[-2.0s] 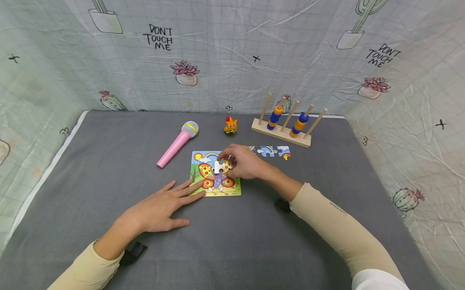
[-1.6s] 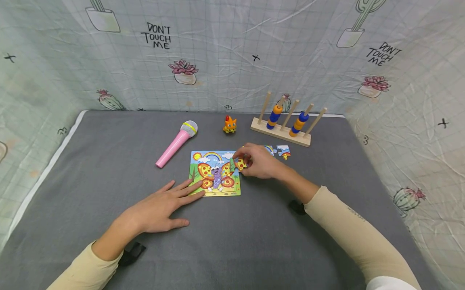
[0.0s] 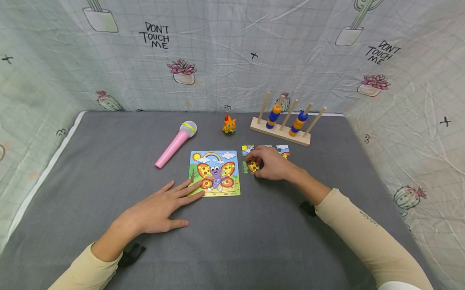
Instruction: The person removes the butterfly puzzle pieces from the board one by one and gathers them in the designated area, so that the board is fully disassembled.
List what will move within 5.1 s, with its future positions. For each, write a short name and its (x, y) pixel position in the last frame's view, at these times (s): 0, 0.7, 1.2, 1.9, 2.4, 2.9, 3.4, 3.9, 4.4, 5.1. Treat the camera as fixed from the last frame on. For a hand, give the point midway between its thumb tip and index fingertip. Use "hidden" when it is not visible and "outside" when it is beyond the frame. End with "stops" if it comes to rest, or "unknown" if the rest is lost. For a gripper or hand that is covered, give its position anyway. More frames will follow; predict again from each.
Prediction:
right hand: (249, 168) (249, 167) (244, 163) (215, 169) (211, 171) stops

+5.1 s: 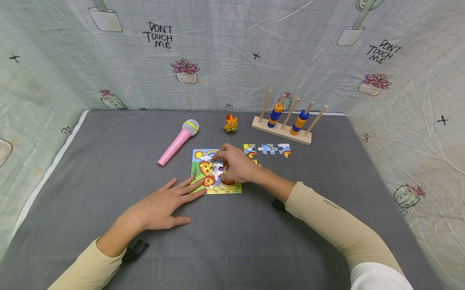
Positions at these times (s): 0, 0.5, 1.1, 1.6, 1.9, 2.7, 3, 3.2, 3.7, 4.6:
puzzle piece with purple butterfly face: (217, 169) (222, 166) (238, 166) (255, 164) (264, 164) (271, 165) (271, 166) (271, 165) (271, 166) (270, 162)
right hand: (214, 170) (219, 168) (236, 166) (253, 164) (262, 164) (268, 166) (268, 166) (268, 166) (269, 166) (257, 162)

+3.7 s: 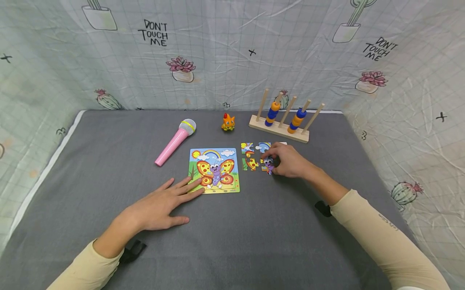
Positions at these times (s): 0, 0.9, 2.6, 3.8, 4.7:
right hand: (266, 165) (254, 161) (223, 171) stops

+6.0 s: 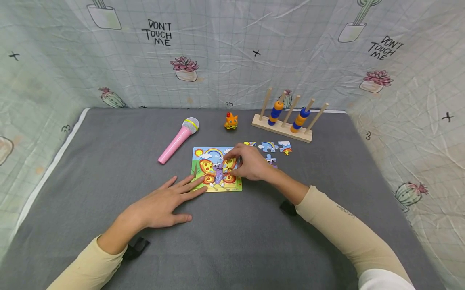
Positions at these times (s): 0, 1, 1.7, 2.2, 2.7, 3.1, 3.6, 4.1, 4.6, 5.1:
puzzle piece with yellow spotted wing: (232, 164) (259, 161) (282, 161) (288, 163) stops
right hand: (225, 167) (255, 162) (280, 162) (286, 163) (286, 163) (283, 162) (250, 168) (216, 176) (202, 179) (202, 180)

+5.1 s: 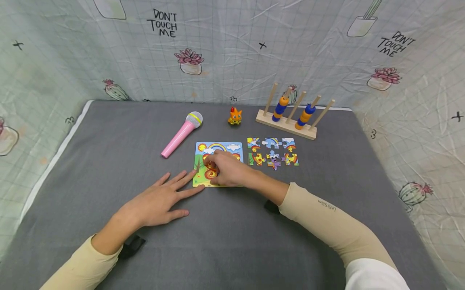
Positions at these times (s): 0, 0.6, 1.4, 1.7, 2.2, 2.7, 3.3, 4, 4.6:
green corner puzzle piece with orange wing: (202, 179) (203, 178) (206, 176) (214, 174) (228, 174) (247, 178) (256, 179) (256, 178) hidden
right hand: (205, 175) (206, 174) (209, 174) (216, 173) (230, 174) (249, 178) (257, 178) (257, 178) (235, 173)

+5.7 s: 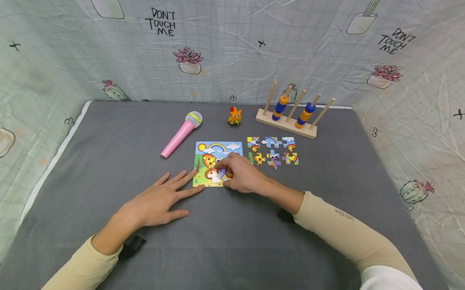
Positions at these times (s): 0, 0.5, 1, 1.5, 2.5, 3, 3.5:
puzzle piece with purple butterfly lower body: (218, 176) (221, 176) (220, 174) (234, 175) (276, 175) stops
right hand: (217, 177) (217, 177) (218, 176) (232, 176) (275, 176) stops

